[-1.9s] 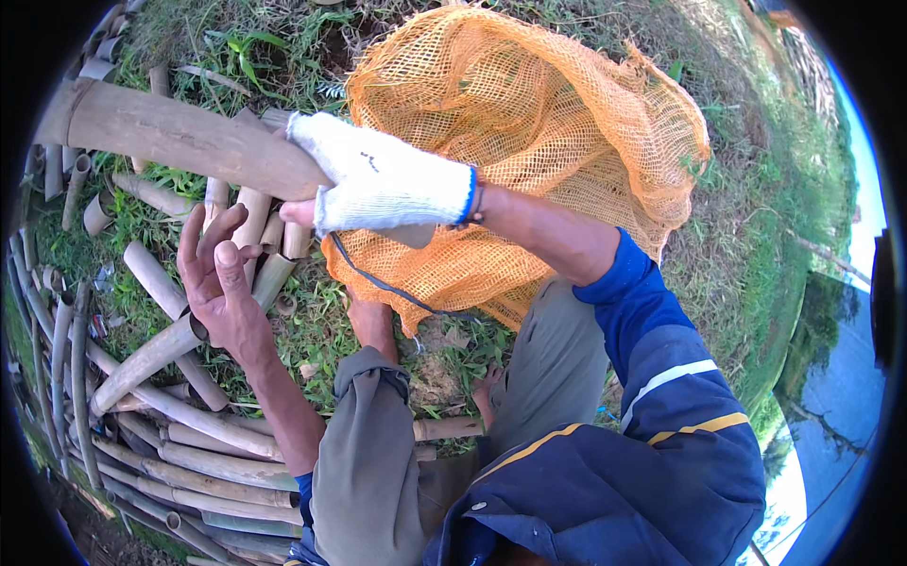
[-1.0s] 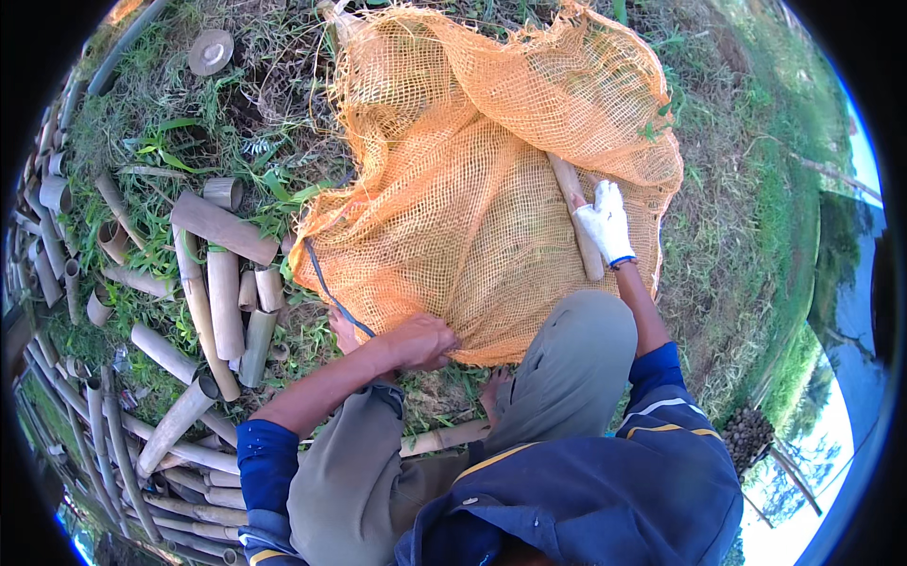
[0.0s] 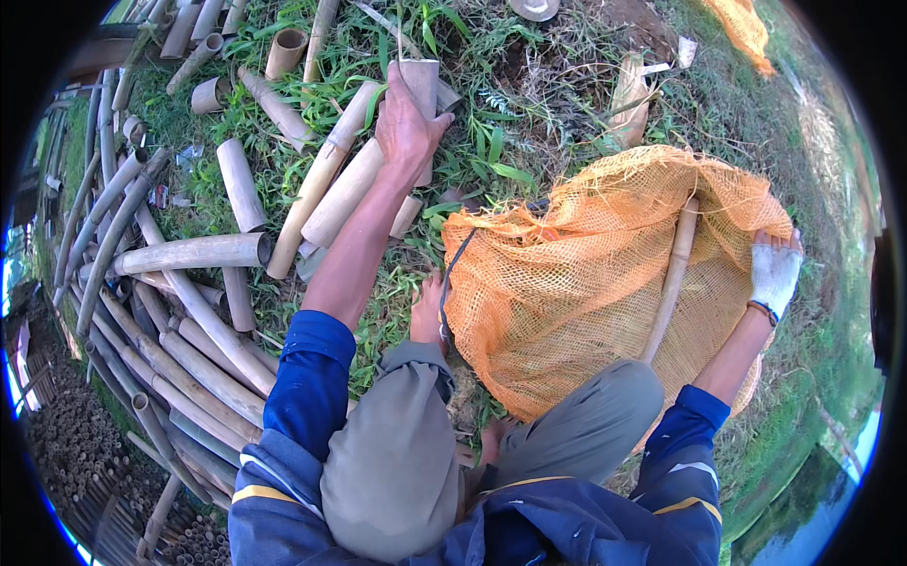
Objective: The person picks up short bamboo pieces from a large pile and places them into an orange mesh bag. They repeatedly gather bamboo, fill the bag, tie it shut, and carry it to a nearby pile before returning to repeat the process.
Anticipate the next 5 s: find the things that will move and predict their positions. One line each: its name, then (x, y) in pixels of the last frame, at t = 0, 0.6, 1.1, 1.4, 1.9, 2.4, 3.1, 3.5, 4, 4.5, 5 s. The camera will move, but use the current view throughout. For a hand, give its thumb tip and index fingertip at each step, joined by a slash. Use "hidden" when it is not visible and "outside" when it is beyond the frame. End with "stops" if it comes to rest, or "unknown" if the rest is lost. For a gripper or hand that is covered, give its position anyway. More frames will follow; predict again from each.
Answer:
wide grey-brown bamboo tube: (417, 116) (526, 208) (637, 275) stops
short grey bamboo stub: (445, 96) (603, 249) (635, 279) (650, 294) (669, 313) (669, 313) hidden hidden hidden hidden hidden
flat pale bamboo shard: (629, 99) (629, 99) (618, 101) (612, 103) (558, 10) (655, 329) (647, 281) stops
long yellowish bamboo piece: (320, 177) (320, 177) (320, 177) (320, 177) (320, 177) (320, 177) (320, 177) (315, 178) (297, 208) (647, 290) (548, 337)
thick pale bamboo tube: (344, 194) (344, 194) (344, 194) (344, 194) (344, 194) (344, 194) (344, 194) (346, 184) (227, 211) (648, 343) (605, 344)
small narrow bamboo stub: (374, 202) (374, 202) (374, 202) (374, 202) (374, 202) (374, 202) (374, 202) (374, 202) (405, 157) hidden hidden
short grey-green bamboo pieces: hidden hidden hidden hidden hidden hidden hidden hidden hidden (357, 272) (405, 260)
left hand: (448, 117)/(388, 65) (603, 260)/(567, 159) (646, 92)/(659, 88) (609, 87)/(610, 77) (517, 15)/(512, 4) (615, 300)/(628, 282) (387, 179)/(336, 124) (349, 220)/(300, 167) (274, 281)/(301, 168) (613, 379)/(615, 293) (408, 198)/(407, 173)
right hand: (797, 234)/(780, 221) (735, 301)/(743, 286) (694, 295)/(720, 277) (652, 294)/(683, 267) (606, 310)/(629, 274) (702, 294)/(703, 286) (697, 242)/(718, 231) (397, 235)/(381, 193) (399, 206)/(404, 145) (675, 332)/(694, 294) (563, 256)/(563, 221)

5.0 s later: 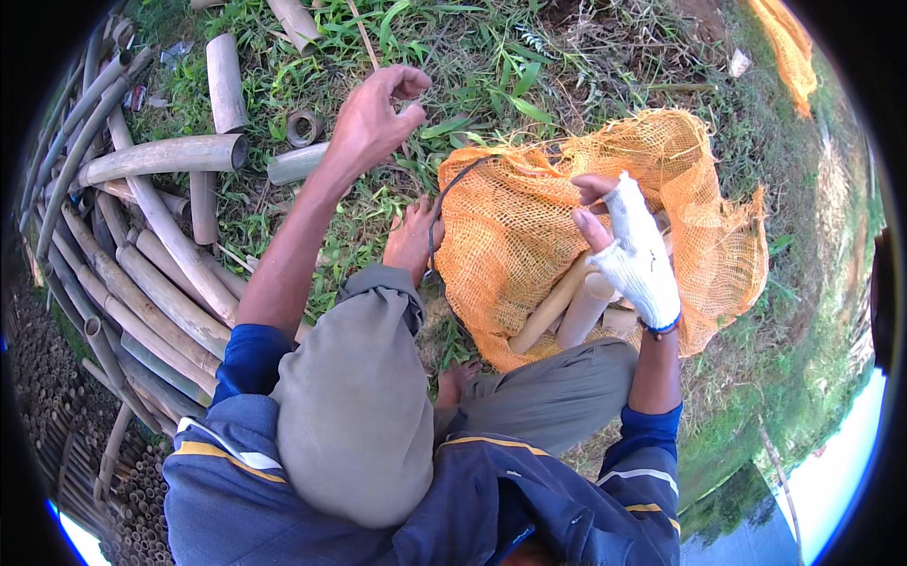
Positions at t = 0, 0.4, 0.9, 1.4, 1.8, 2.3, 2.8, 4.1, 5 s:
green bamboo tube: (300, 163) (315, 161) (323, 167) (314, 132) (310, 152) (398, 159) (603, 257) stops
dark bamboo ring: (302, 127) (302, 127) (302, 127) (302, 127) (309, 108) (432, 148) (607, 218) stops
short grey-green bamboo pieces: (402, 180) (446, 179) (521, 71) (718, 286) (622, 327) (622, 327) (622, 327) (622, 327) hidden
thin bamboo stick: (366, 42) (366, 42) (366, 42) (366, 42) (366, 42) (366, 42) (366, 42) (503, 202) hidden
left hand: (422, 114)/(426, 87) (335, 174)/(313, 139) (337, 177)/(315, 137) (332, 142)/(308, 110) (343, 147)/(321, 106) (460, 172)/(446, 105) (501, 104)/(476, 78) outside/(645, 89) outside
right hand: (578, 215)/(586, 179) (447, 171)/(443, 128) (525, 65)/(541, 31) (751, 289)/(756, 241) (640, 289)/(659, 256) (676, 260)/(690, 240) (645, 276)/(658, 256) (548, 301)/(619, 209) (649, 317)/(665, 308)

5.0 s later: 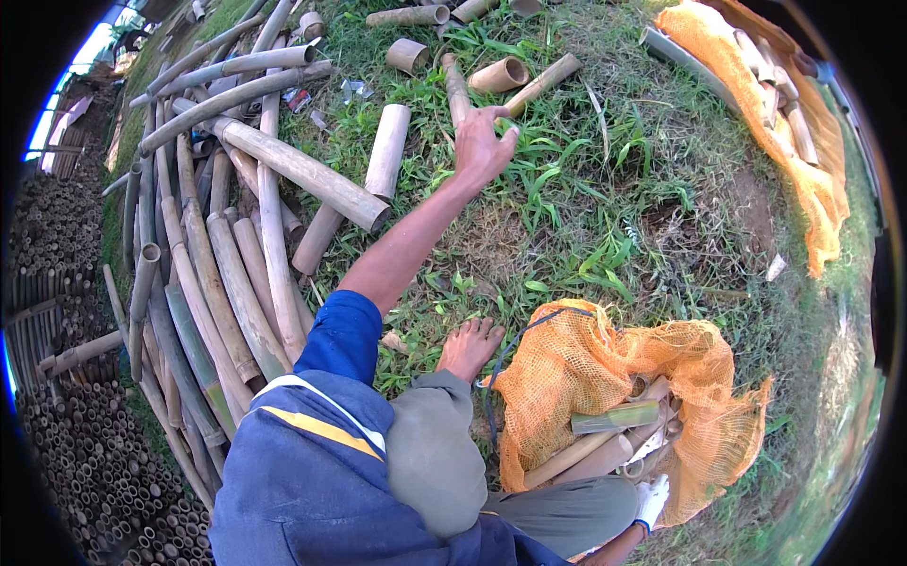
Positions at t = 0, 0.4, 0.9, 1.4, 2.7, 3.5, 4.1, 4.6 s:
slim olive bamboo piece: (541, 85) (546, 79) (578, 197) (588, 410) (600, 402) stops
short orange-brown bamboo tube: (497, 75) (501, 77) (632, 270) (616, 424) (589, 445) stops
whitish bamboo tube: (387, 150) (387, 150) (387, 150) (387, 150) (666, 376) (657, 432) (650, 459) (650, 459)
pinkish-brown bamboo tube: (317, 238) (317, 238) (317, 238) (317, 238) (317, 238) (533, 308) (581, 352) (565, 345)
left hand: (524, 133)/(514, 112) (526, 111)/(517, 82) (609, 273)/(592, 223) (604, 434)/(633, 400) (517, 280)/(518, 249) (535, 311)/(546, 268) (564, 280)/(576, 270) (462, 127)/(433, 122)
right hand: (644, 485)/(660, 480) (676, 464)/(697, 453) (659, 449)/(687, 435) (628, 449)/(652, 436) (666, 383)/(680, 360) (595, 374)/(622, 316) (574, 392)/(600, 356) (577, 341)/(581, 325)

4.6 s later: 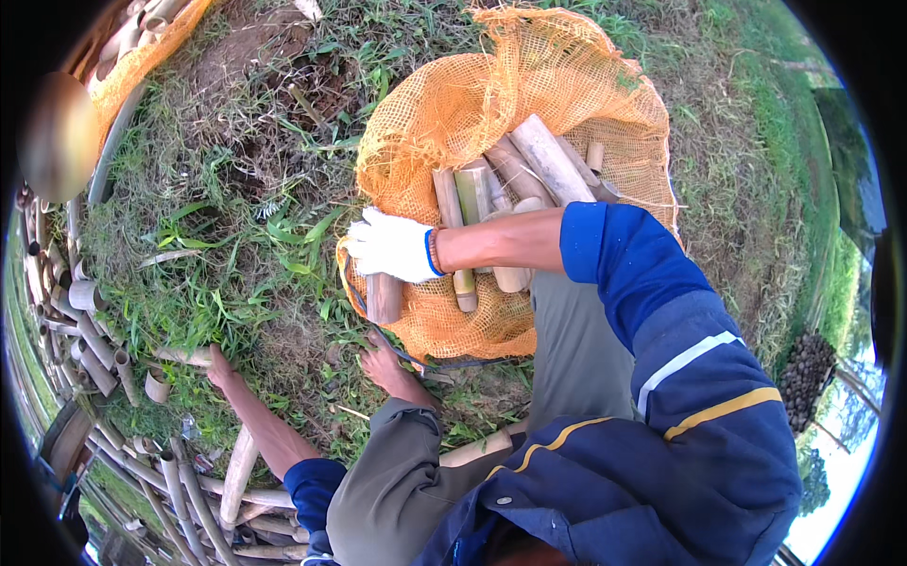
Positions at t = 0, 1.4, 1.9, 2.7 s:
pinkish-brown bamboo tube: (384, 287) (655, 164) stops
weathered brown bamboo piece: (184, 357) (572, 230) stops
thin bamboo slivers: hidden (690, 301) (669, 293) (617, 201)
left hand: (213, 343)/(213, 363) (474, 116)/(434, 81) outside (218, 155)/(210, 126)
right hand: (382, 271)/(366, 266) (628, 252)/(640, 240) (654, 283)/(666, 277) (605, 225)/(619, 220)

